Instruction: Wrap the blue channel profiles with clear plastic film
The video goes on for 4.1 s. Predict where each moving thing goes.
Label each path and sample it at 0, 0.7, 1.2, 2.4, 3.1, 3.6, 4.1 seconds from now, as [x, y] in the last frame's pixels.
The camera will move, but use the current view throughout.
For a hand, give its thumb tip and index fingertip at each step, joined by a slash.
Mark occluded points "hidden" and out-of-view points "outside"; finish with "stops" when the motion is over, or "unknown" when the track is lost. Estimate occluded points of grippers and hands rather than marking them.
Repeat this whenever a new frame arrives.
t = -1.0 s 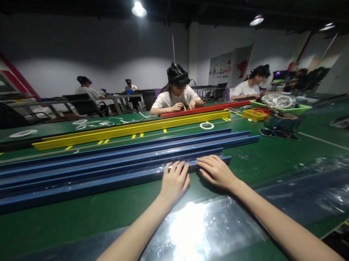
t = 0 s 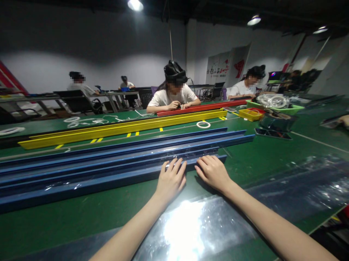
left hand: [184, 174]/[187, 163] [184, 174]/[186, 163] [184, 174]/[186, 164] [184, 174]/[186, 162] [182, 171]/[182, 162] [179, 169]/[179, 162] [179, 169]/[179, 164]
right hand: [197, 166]/[199, 166] [200, 163]/[202, 161] [202, 163]/[206, 162] [219, 159]/[217, 155] stops

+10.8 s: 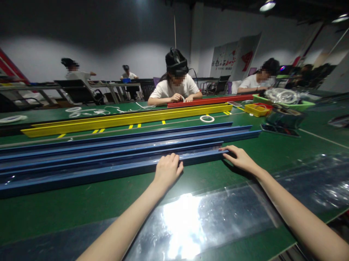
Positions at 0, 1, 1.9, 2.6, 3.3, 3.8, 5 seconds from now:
blue channel profile with clear film: [120, 168] [120, 168] [121, 168] [119, 169] [119, 169] [117, 169] [104, 174]
left hand: [181, 162]/[178, 163] [181, 162]/[178, 158] [181, 162]/[172, 162] [180, 162]/[179, 158] [181, 163]/[177, 159] [180, 163]/[176, 160] [156, 168]/[152, 164]
right hand: [224, 155]/[220, 152] [224, 155]/[219, 151] [226, 150]/[222, 150] [226, 147]/[222, 148] [226, 147]/[222, 148] [225, 150]/[222, 148] [195, 160]/[190, 161]

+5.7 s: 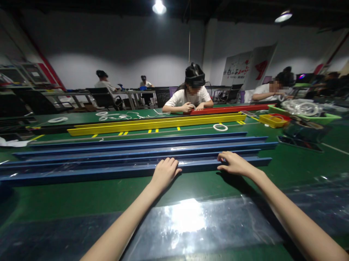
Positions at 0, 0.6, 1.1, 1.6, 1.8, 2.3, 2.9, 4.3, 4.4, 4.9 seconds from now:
right hand: [220, 166]/[219, 163] [212, 166]/[215, 165] stops

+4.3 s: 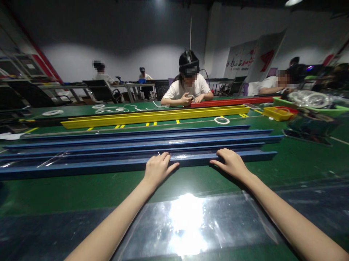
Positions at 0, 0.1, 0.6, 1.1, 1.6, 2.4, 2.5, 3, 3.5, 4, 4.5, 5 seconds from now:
blue channel profile with clear film: [137, 163] [137, 163] [138, 162] [138, 162] [138, 162] [138, 163] [138, 163] [147, 163] stops
left hand: [178, 164]/[170, 158] [178, 164]/[170, 158] [178, 163]/[170, 157] [178, 163]/[170, 158] [177, 163]/[171, 158] [177, 163]/[168, 163] [177, 164]/[169, 160] [178, 165]/[171, 161] [179, 164]/[170, 162] [179, 164]/[168, 160] stops
right hand: [211, 161]/[218, 160] [211, 161]/[218, 160] [211, 161]/[218, 160] [211, 161]/[218, 160] [211, 161]/[218, 160] [212, 159]/[218, 160] [213, 159]/[219, 160] [229, 159]/[235, 160] stops

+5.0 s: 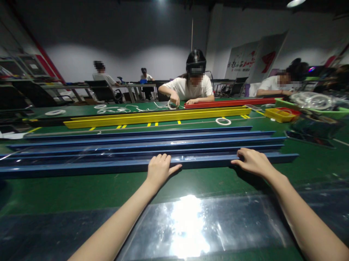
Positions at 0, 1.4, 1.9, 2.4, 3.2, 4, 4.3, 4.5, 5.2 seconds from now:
blue channel profile with clear film: [151, 163] [151, 163] [150, 163] [150, 164] [151, 163] [148, 163] [146, 163] [145, 164] [159, 164]
right hand: [233, 160]/[239, 160] [233, 160]/[238, 161] [232, 160]/[238, 161] [232, 160]/[238, 160] [232, 160]/[238, 160] [214, 162]/[218, 159] [192, 165]/[193, 162] [192, 164]/[193, 164] [216, 163]/[216, 164]

